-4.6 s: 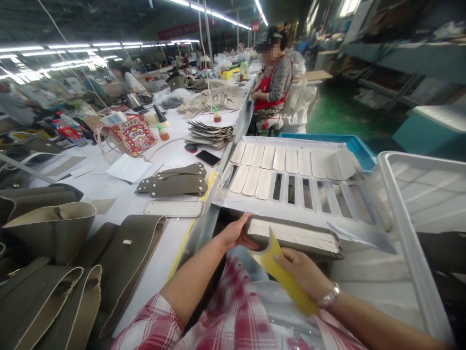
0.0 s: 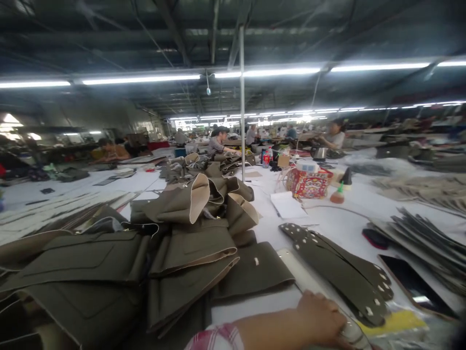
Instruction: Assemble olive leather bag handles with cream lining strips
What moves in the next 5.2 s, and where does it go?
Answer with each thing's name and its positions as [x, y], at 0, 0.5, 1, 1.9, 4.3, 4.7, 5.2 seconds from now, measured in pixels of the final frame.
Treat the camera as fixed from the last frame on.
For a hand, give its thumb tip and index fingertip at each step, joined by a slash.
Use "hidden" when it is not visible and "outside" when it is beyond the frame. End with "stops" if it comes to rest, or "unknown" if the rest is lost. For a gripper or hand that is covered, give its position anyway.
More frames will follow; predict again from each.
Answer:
olive studded base panel: [336, 277] [336, 277] [336, 277] [328, 261] hidden hidden hidden

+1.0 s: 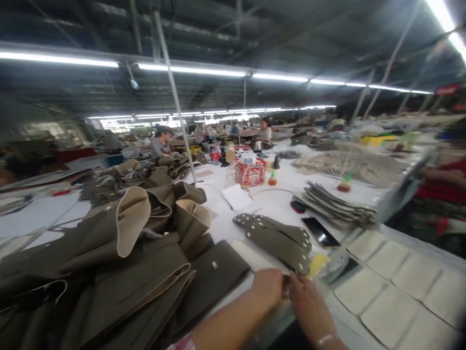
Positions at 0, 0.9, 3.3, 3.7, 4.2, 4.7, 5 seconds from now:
olive studded base panel: [277, 245] [269, 242] outside outside outside outside outside
left hand: [284, 283]/[286, 286] [239, 217]/[240, 216] outside outside outside unknown

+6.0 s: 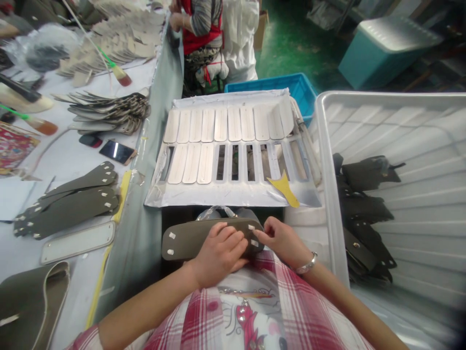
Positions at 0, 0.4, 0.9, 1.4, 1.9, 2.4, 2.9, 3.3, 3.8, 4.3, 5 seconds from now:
olive bag body with gold clasp: [210, 247] [205, 252] [202, 248] [195, 251] [195, 248] [195, 246] [197, 252] [200, 248] [209, 243] [209, 248] [210, 252]
olive studded base panel: [211, 238] [207, 238] [202, 240] [194, 242] [196, 240] [196, 238] [197, 243] [201, 237] [209, 235] [209, 239] [210, 239]
left hand: [251, 260]/[251, 244] [172, 250]/[170, 241] [163, 240]/[156, 247] [159, 244]/[154, 238] [160, 244]/[163, 229] [163, 240]/[168, 226] [162, 246]/[168, 226] [162, 250]/[165, 224] [179, 260]/[179, 224] [181, 264]/[183, 222] [188, 259]/[191, 225]
right hand: [257, 230]/[270, 236] [226, 237]/[232, 210] [178, 254]/[171, 226] [176, 256]/[170, 227] [175, 256]/[170, 225] [174, 255]/[169, 224] [186, 258]/[170, 249] [188, 255]/[181, 223] [192, 252]/[189, 223] [190, 252]/[187, 225] [223, 253]/[218, 223]

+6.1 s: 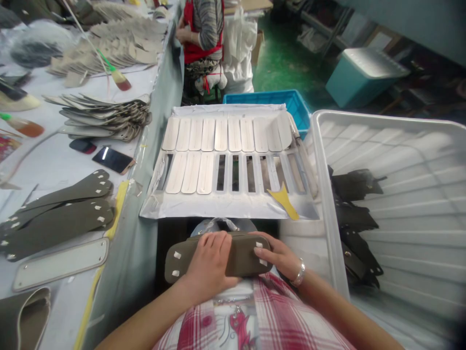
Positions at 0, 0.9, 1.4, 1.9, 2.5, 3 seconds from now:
olive bag body with gold clasp: [218, 267] [217, 270] [213, 268] [206, 269] [212, 278] [214, 278]
olive studded base panel: [218, 257] [217, 258] [213, 258] [207, 259] [212, 263] [214, 261]
left hand: [238, 275]/[233, 238] [241, 280]/[233, 244] [169, 258]/[174, 243] [166, 258]/[171, 241] [167, 270]/[174, 244] [170, 265]/[175, 243]
right hand: [256, 250]/[251, 237] [238, 249]/[239, 241] [212, 274]/[197, 263] [186, 294]/[167, 271] [260, 281]/[245, 262] [257, 255]/[253, 240]

